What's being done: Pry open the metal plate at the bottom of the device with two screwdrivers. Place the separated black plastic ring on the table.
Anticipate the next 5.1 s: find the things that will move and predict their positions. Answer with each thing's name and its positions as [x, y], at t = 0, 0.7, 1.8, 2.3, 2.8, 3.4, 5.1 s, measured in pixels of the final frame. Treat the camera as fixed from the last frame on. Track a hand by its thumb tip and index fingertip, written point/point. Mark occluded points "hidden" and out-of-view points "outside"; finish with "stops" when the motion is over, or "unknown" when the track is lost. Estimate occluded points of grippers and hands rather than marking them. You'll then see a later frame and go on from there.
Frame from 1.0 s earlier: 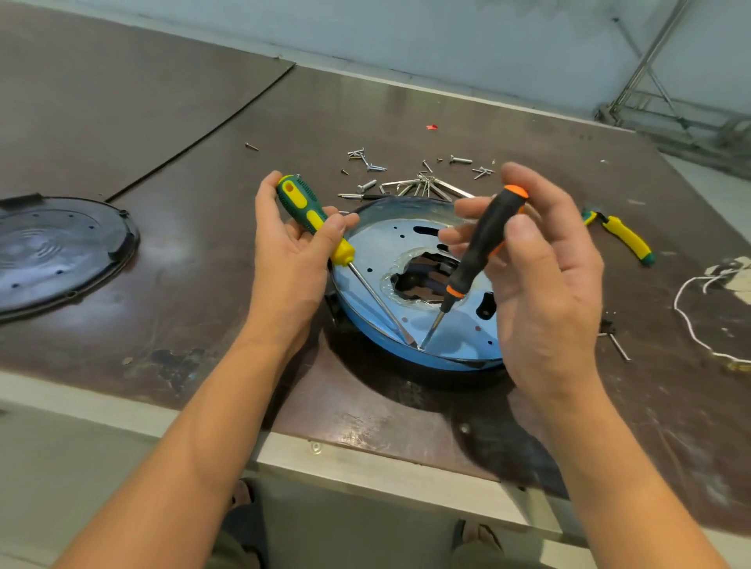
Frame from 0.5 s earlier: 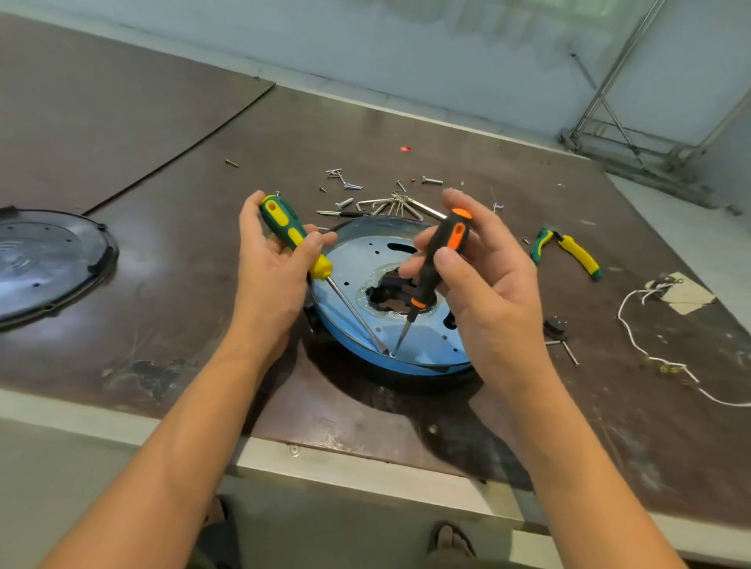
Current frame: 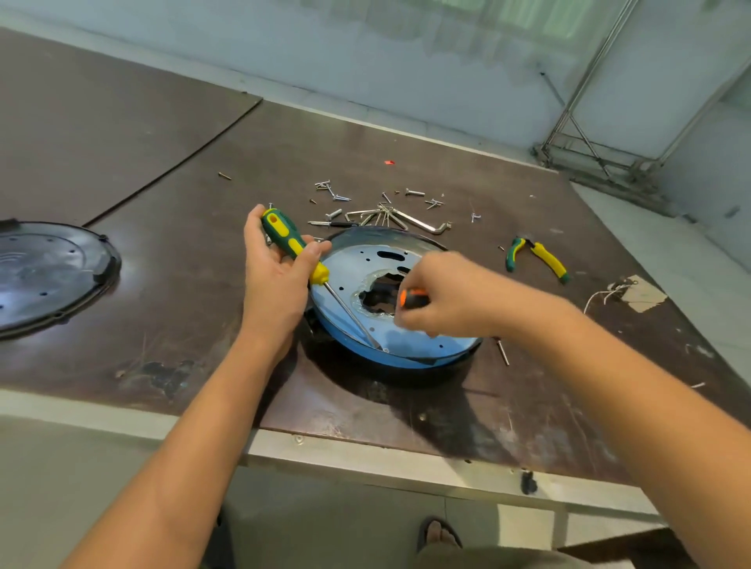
green and yellow screwdriver: [313, 267] [312, 267] [245, 290] [274, 286] [269, 335] stops
black and orange screwdriver: [413, 299] [378, 327] [566, 375] [535, 359] [521, 348] stops
blue round metal plate: [392, 296] [392, 296] [392, 296] [392, 296] [401, 297] [244, 241] [231, 277]
black plastic ring: [390, 367] [390, 367] [390, 367] [390, 367] [390, 367] [390, 367] [452, 267]
left hand: [318, 243]/[272, 205] [318, 246]/[268, 207] [245, 258]/[243, 245] [273, 304]/[271, 253] [330, 277]/[323, 257] [142, 277]/[144, 254] [243, 302]/[244, 269]
right hand: [404, 318]/[419, 328] [385, 334]/[402, 339] [497, 337]/[509, 355] [488, 326]/[501, 314] [480, 305]/[476, 303] [396, 325]/[389, 312] [453, 307]/[437, 296]

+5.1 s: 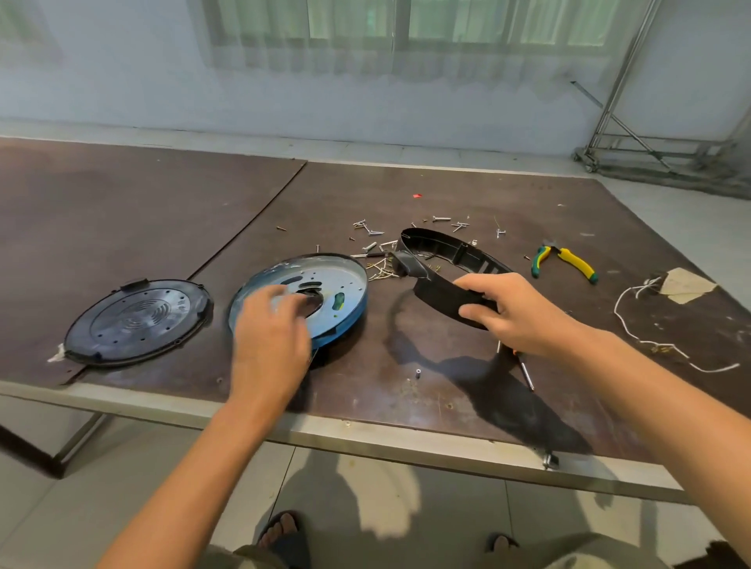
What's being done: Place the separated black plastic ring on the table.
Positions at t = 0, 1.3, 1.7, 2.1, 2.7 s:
black plastic ring: [460, 277] [530, 281] [510, 287] [457, 319] [430, 316]
left hand: [299, 319]/[298, 295] [477, 299]/[474, 292] [442, 291]/[442, 286] [388, 275]/[408, 287] [372, 315]/[355, 296]
right hand: [463, 309]/[449, 301] [550, 322]/[530, 311] [530, 328]/[510, 318] [479, 367]/[461, 356] [432, 366]/[416, 359]

